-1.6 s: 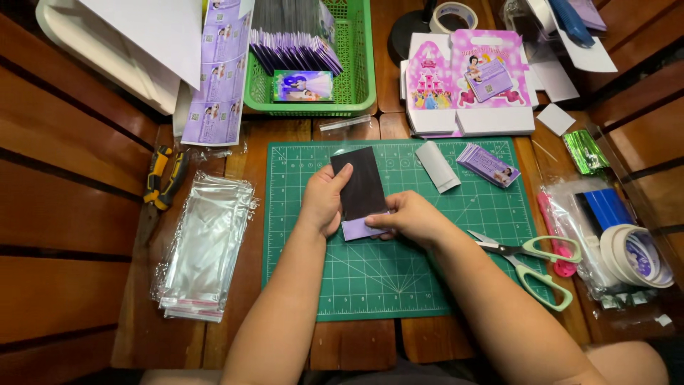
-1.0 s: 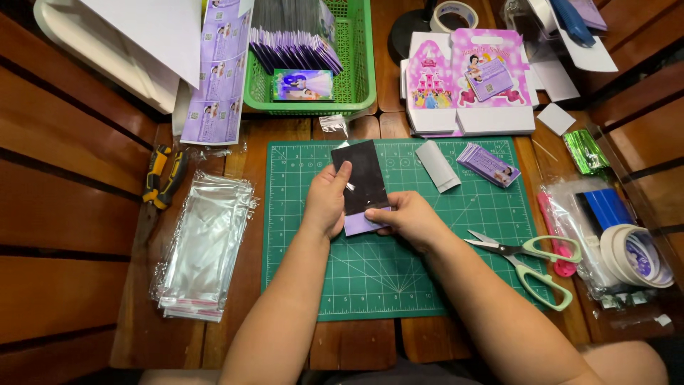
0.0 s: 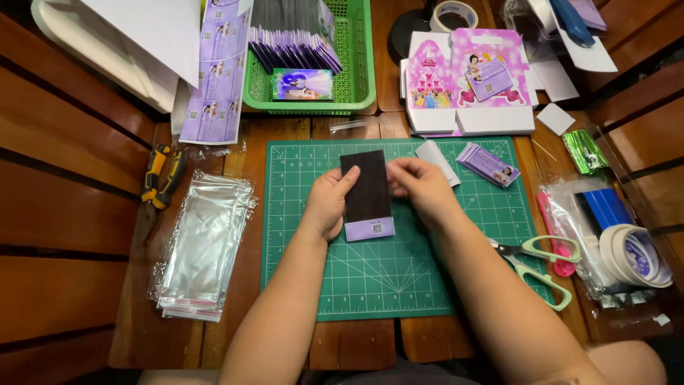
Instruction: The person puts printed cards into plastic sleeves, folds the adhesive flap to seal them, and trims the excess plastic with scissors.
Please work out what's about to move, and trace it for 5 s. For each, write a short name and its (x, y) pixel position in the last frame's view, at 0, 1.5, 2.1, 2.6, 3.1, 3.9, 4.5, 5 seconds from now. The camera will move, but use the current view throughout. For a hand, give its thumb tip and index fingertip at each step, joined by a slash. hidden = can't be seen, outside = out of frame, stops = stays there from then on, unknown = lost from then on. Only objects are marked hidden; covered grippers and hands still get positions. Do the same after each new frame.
printed card with purple header in clear plastic sleeve: (367, 196) (364, 200) (367, 210) (365, 211) (364, 214) (359, 218) (360, 206) (360, 204)
left hand: (362, 165)/(365, 174) (339, 159)/(347, 154) (349, 166)/(346, 148) (353, 167)/(348, 146) (354, 169)/(350, 147) (346, 172)/(342, 149) (336, 163)/(329, 142) (337, 159)/(338, 151)
right hand: (386, 168)/(385, 168) (379, 222)/(383, 221) (376, 174)/(380, 158) (349, 150)/(348, 147) (352, 141)/(356, 139) (437, 157)/(440, 153) (373, 223)/(371, 209) (367, 226)/(366, 206)

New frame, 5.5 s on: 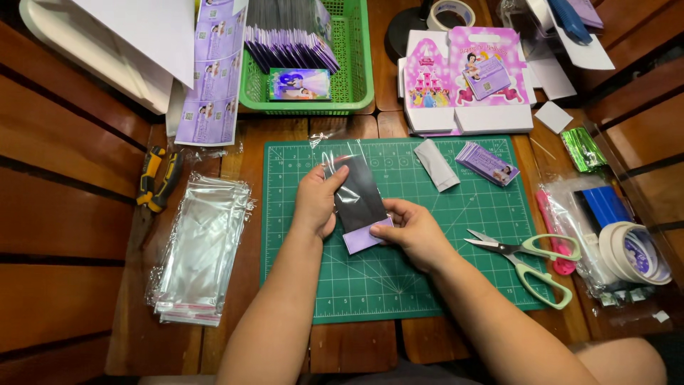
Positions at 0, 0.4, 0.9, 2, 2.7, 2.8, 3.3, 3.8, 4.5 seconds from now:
printed card with purple header in clear plastic sleeve: (360, 203) (361, 203) (361, 203) (356, 197) (368, 216) (369, 217) (375, 222) (382, 223) (381, 224)
left hand: (348, 166)/(346, 161) (347, 171)/(345, 161) (339, 164)/(342, 160) (331, 162)/(336, 155) (358, 176)/(365, 169) (359, 177)/(366, 170) (354, 181)/(362, 174) (354, 180)/(366, 170) (349, 185)/(357, 184)
right hand: (370, 230)/(370, 206) (370, 228)/(376, 192) (373, 227)/(380, 191) (381, 214)/(381, 213) (386, 166)/(382, 164) (380, 170)/(379, 166) (379, 176)/(379, 172) (393, 177)/(387, 167) (399, 182)/(393, 175)

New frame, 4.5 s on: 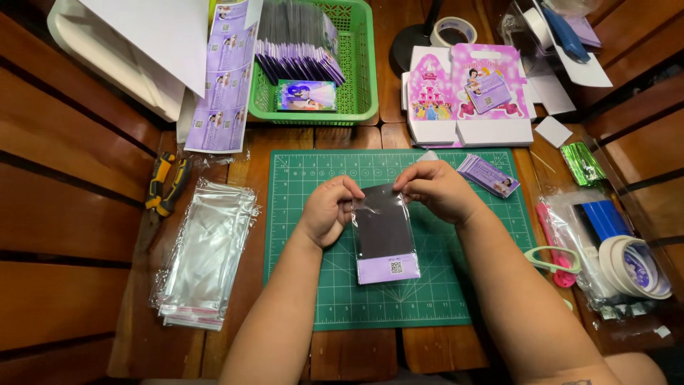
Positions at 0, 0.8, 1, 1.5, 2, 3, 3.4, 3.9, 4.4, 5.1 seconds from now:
left hand: (353, 194)/(361, 193) (352, 193)/(359, 200) (356, 192)/(360, 200) (366, 212)/(359, 205) (373, 212)/(375, 201) (367, 209)/(384, 188) (364, 208)/(385, 194) (361, 205)/(382, 188) (374, 195)/(377, 181) (372, 214)/(376, 179)
right hand: (402, 191)/(397, 184) (405, 197)/(400, 192) (405, 197)/(399, 194) (410, 199)/(403, 196) (414, 199)/(408, 196) (405, 206)/(406, 194) (402, 204)/(401, 193) (398, 201)/(395, 192) (393, 194)/(391, 186) (404, 208)/(397, 183)

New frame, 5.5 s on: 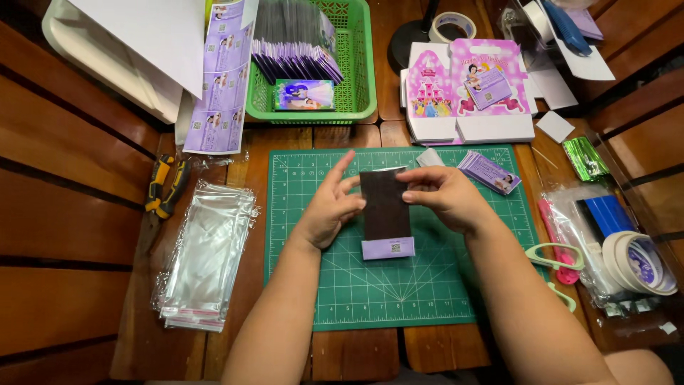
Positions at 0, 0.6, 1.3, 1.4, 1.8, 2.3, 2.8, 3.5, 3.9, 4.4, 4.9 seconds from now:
printed card with purple header in clear plastic sleeve: (386, 213) (381, 214) (381, 207) (382, 204) (380, 194) (377, 192) (380, 195) (381, 199) (375, 206) (373, 208) (386, 163)
left hand: (369, 204)/(356, 155) (390, 209)/(383, 190) (374, 186)/(369, 185) (364, 178)/(365, 181) (360, 174)/(358, 180) (355, 175)/(354, 185) (355, 174)/(358, 181) (357, 172)/(356, 175) (355, 171)/(355, 171) (350, 168)/(352, 172) (319, 161)/(340, 183)
right hand: (402, 200)/(400, 174) (394, 201)/(391, 175) (388, 192)/(395, 169) (394, 184)/(399, 176) (400, 173)/(405, 175) (398, 171)/(400, 180) (404, 171)/(402, 182) (402, 169)/(400, 171) (398, 167)/(397, 170) (398, 167)/(395, 171) (406, 172)/(413, 166)

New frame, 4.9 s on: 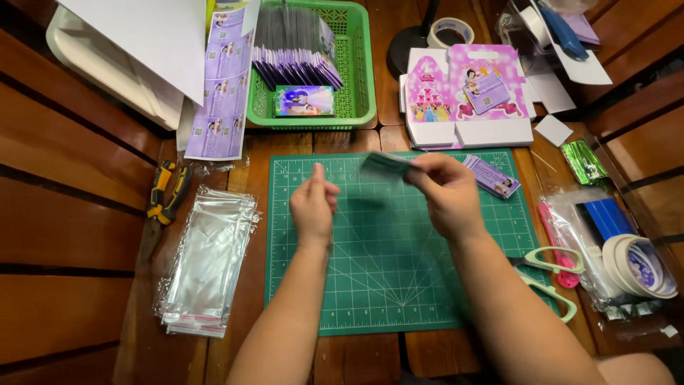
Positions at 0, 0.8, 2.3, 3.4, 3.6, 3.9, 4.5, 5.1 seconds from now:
printed card with purple header in clear plastic sleeve: (387, 168) (376, 212) (401, 206) (361, 171) (361, 165) (363, 167) (374, 174) (375, 174)
scissors with pale green handles: (523, 264) (523, 264) (523, 264) (525, 266) (524, 267) (524, 269) (498, 238) (483, 233)
left hand: (321, 166)/(341, 188) (378, 188)/(376, 187) (340, 175)/(342, 168) (372, 190)/(370, 182) (372, 182)/(372, 174) (375, 186)/(374, 179) (381, 196)/(383, 186) (383, 197)/(383, 189)
right hand: (407, 177)/(414, 171) (390, 192)/(397, 195) (416, 171)/(420, 164) (549, 292)/(535, 256) (546, 296)/(523, 249) (548, 294)/(520, 245) (488, 254)/(485, 217) (476, 251)/(471, 215)

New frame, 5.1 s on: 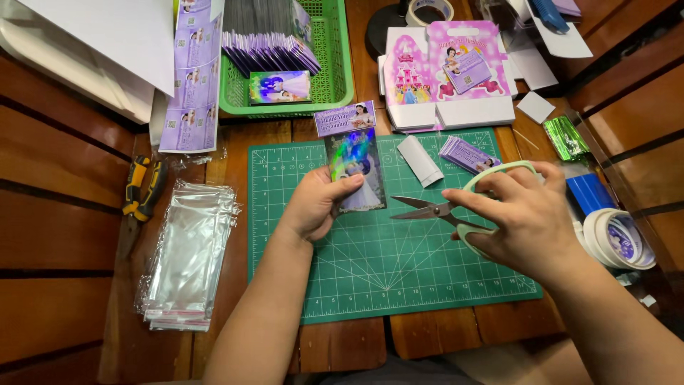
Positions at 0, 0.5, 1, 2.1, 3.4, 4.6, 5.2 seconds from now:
printed card with purple header in clear plastic sleeve: (353, 158) (352, 158) (352, 159) (365, 167) (376, 197) (363, 200) (362, 200)
scissors with pale green handles: (455, 212) (455, 213) (454, 213) (445, 220) (512, 239) stops
left hand: (362, 181)/(362, 173) (361, 180)/(362, 173) (361, 181)/(362, 173) (373, 189)/(373, 178) (374, 181)/(374, 179) (367, 191)/(374, 186) (376, 213)/(386, 193)
right hand: (456, 231)/(449, 194) (455, 231)/(448, 195) (452, 230)/(447, 196) (463, 231)/(440, 210) (378, 178)/(386, 179) (369, 178)/(365, 164) (379, 176)/(358, 156)

